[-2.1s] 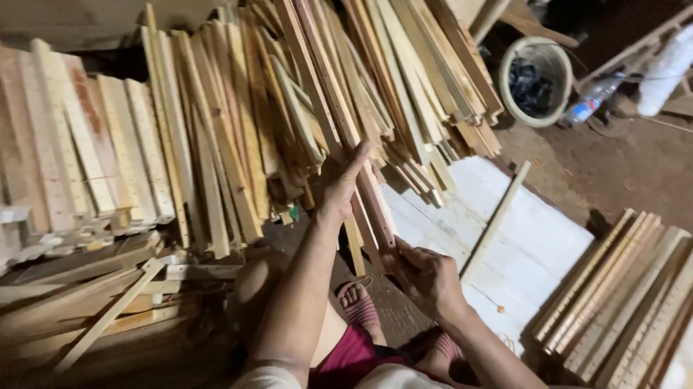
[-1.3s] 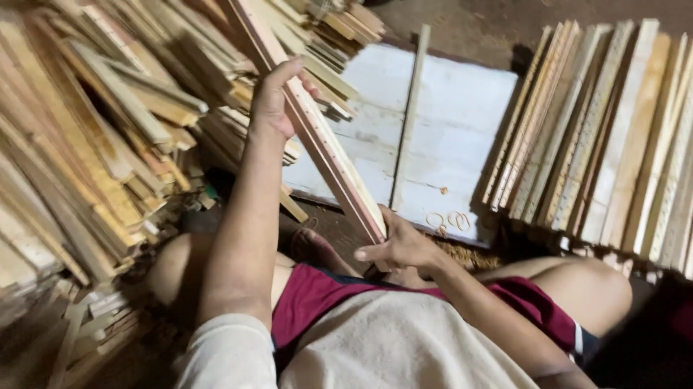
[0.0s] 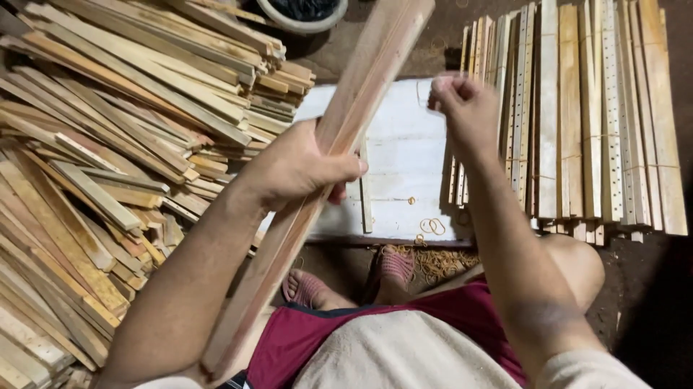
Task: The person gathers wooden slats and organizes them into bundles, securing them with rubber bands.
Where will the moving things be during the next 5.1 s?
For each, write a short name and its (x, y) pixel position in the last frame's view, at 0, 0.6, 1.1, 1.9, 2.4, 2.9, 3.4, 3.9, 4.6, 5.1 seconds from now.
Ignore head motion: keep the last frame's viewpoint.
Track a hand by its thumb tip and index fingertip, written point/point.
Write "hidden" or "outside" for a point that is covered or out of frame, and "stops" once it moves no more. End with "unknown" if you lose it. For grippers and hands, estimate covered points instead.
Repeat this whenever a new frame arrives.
bundle of pinkish and pale wooden slats: (316, 184) (320, 280) (312, 266) (312, 256) (276, 200) (255, 136) (219, 175) (282, 301) (315, 268) (336, 254)
orange rubber band: (423, 94) (349, 133) (382, 135) (327, 117) (285, 103) (166, 34) (162, 179) outside (266, 376) (286, 350)
left hand: (358, 174)/(354, 158) (379, 258)/(378, 240) (362, 234)/(359, 187) (362, 219)/(365, 198) (309, 121)/(300, 134) (146, 15)/(197, 36) (297, 191)/(313, 222) (340, 260)/(335, 243) (372, 221)/(365, 214) (389, 185)/(378, 193)
right hand: (432, 82)/(433, 91) (359, 123)/(359, 125) (391, 133)/(391, 134) (384, 169)/(373, 182) (330, 216)/(329, 170) (342, 249)/(337, 226) (394, 175)/(399, 165) (348, 239)/(332, 177) (396, 127)/(387, 141) (426, 232)/(427, 230)

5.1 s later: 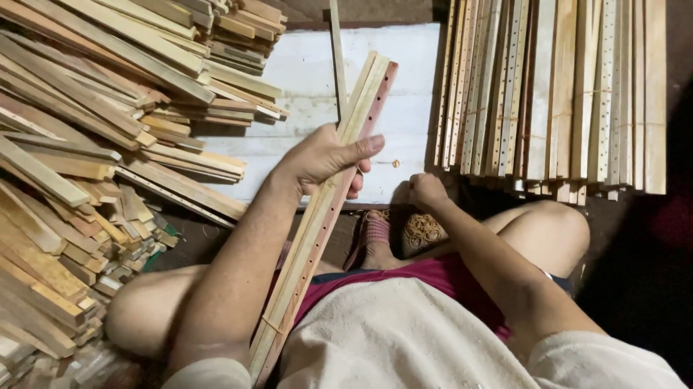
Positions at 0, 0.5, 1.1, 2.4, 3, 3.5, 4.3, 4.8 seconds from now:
bundle of pinkish and pale wooden slats: (322, 221) (320, 217) (321, 229) (485, 53) (565, 56) hidden hidden hidden
orange rubber band: (273, 326) (269, 331) (270, 345) hidden hidden hidden hidden hidden
orange rubber band: hidden hidden (402, 126) outside hidden hidden hidden hidden
left hand: (380, 143)/(365, 152) (378, 136)/(369, 138) (376, 158)/(355, 180) (479, 79)/(472, 78) (551, 139)/(531, 138) (412, 95)/(423, 118) (128, 166)/(141, 164) (133, 155)/(142, 157)
right hand: (409, 191)/(410, 190) (374, 130)/(383, 131) (421, 49)/(424, 58) (446, 118)/(465, 123) (540, 108)/(556, 107) (455, 73)/(473, 50) (121, 141)/(116, 122) (168, 147)/(177, 157)

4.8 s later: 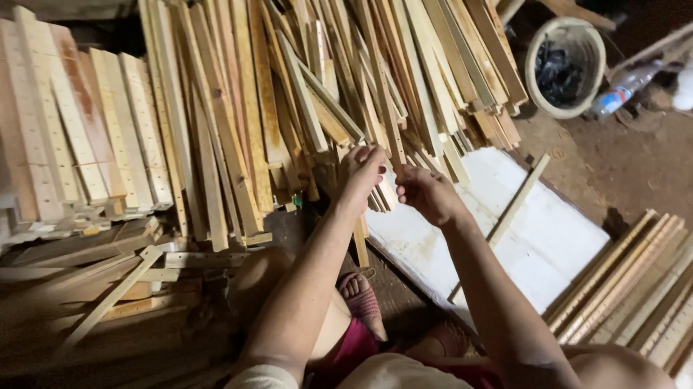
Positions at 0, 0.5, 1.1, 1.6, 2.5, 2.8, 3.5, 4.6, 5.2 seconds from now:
bunch of pale drilled wooden slats: hidden (355, 129) (342, 118) (343, 128) (341, 127) (342, 117) (348, 124) (331, 130) (259, 138)
left hand: (383, 154)/(381, 158) (364, 142)/(363, 163) (357, 129)/(351, 151) (350, 122)/(353, 144) (349, 124)/(354, 148) (363, 130)/(363, 153) (359, 128)/(368, 144) (349, 132)/(349, 144) (281, 136)/(277, 143)
right hand: (407, 169)/(401, 178) (387, 199)/(388, 212) (384, 156)/(386, 154) (371, 143)/(375, 151) (380, 115)/(375, 131) (379, 176)/(378, 194) (385, 178)/(380, 188) (377, 228)/(375, 230) (343, 185)/(346, 189)

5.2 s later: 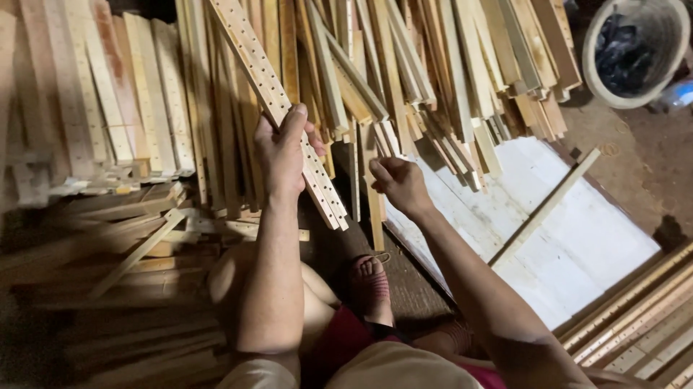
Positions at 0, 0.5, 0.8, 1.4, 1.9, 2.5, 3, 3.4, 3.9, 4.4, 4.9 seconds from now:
bunch of pale drilled wooden slats: (279, 108) (250, 122) (291, 120) (330, 118) (294, 109) (288, 112) (303, 119) (313, 124) (295, 122) (280, 122) (312, 105)
left hand: (302, 107)/(298, 115) (273, 121)/(272, 129) (314, 118)/(312, 138) (363, 122)/(345, 127) (319, 108)/(316, 109) (308, 96)/(315, 126) (328, 117)/(327, 131) (338, 126)/(348, 117) (325, 128)/(325, 143) (315, 124)/(300, 128) (352, 127)/(343, 126)
right hand: (364, 163)/(367, 169) (322, 140)/(326, 158) (370, 208)/(365, 214) (355, 227)/(384, 173) (390, 137)/(389, 141) (423, 139)/(415, 149) (452, 189)/(442, 219) (428, 258)/(415, 247) (376, 181)/(366, 186) (359, 195)/(382, 189) (350, 206)/(352, 186)

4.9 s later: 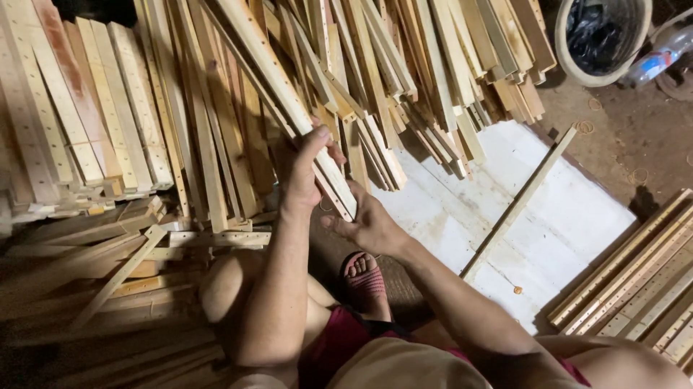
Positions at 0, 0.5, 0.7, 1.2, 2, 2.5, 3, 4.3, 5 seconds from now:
bunch of pale drilled wooden slats: (287, 108) (308, 113) (305, 108) (312, 108) (322, 101) (320, 107) (289, 111) (167, 183) (168, 185)
tan wooden slat with a knot: hidden (226, 113) (226, 113) (226, 113) (226, 113) (226, 113) hidden (212, 128) (192, 144)
left hand: (331, 128)/(321, 127) (345, 130)/(338, 131) (349, 124)/(342, 136) (353, 132)/(342, 132) (364, 136)/(358, 146) (359, 139)/(353, 147) (339, 121)/(331, 126) (202, 180)/(188, 177) (205, 185)/(200, 190)
right hand: (336, 210)/(336, 188) (374, 165)/(361, 183) (433, 126)/(453, 121) (454, 100)/(469, 98) (459, 98)/(461, 89) (460, 86)/(457, 88) (321, 211)/(319, 200) (252, 169)/(266, 178) (278, 165)/(290, 180)

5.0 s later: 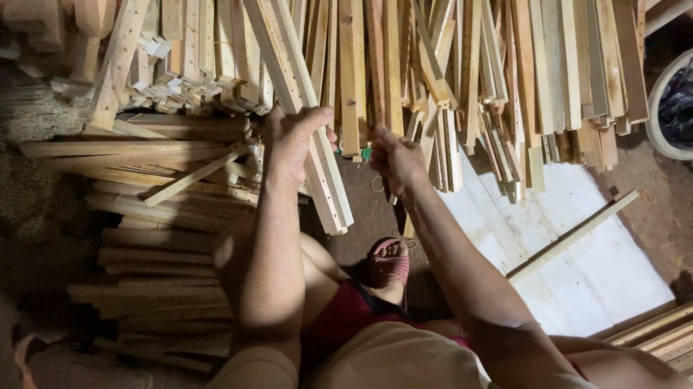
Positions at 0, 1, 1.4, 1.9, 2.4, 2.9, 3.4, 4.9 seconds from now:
bunch of pale drilled wooden slats: (300, 103) (308, 106) (317, 105) (339, 102) (327, 105) (301, 104) (314, 104) (510, 117)
reddish-brown wooden slat: (377, 59) (383, 59) (396, 49) (399, 49) (415, 54) (433, 42) stops
left hand: (330, 113)/(319, 118) (338, 118)/(319, 112) (352, 111)/(333, 106) (368, 123)/(350, 111) (364, 126)/(346, 119) (338, 113)/(321, 110) (346, 119)/(329, 115) (534, 179)/(516, 158)
right hand: (379, 124)/(380, 142) (371, 135)/(399, 113) (414, 118)/(413, 132) (402, 131)/(416, 134) (398, 141)/(418, 116) (328, 167)/(327, 175) (384, 154)/(368, 157) (502, 245)/(496, 233)

